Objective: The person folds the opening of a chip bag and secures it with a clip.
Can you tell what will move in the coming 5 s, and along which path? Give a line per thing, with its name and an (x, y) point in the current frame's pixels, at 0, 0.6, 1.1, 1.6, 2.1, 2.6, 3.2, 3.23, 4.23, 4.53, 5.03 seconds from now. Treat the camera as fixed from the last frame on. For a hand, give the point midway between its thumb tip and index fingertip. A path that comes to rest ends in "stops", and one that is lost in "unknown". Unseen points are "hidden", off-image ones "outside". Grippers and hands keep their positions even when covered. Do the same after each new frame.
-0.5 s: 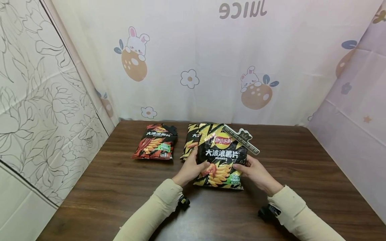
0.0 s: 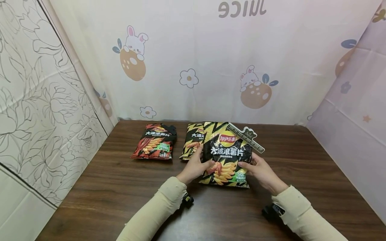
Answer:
large yellow and black chip bag with crown clip: (226, 155) (236, 153) (245, 152) (251, 149) (252, 146) stops
left hand: (216, 153) (223, 155) (229, 160) (234, 165) (239, 166) (243, 168) (244, 166) stops
right hand: (246, 158) (255, 157) (263, 155) (269, 151) (271, 147) (272, 144) stops

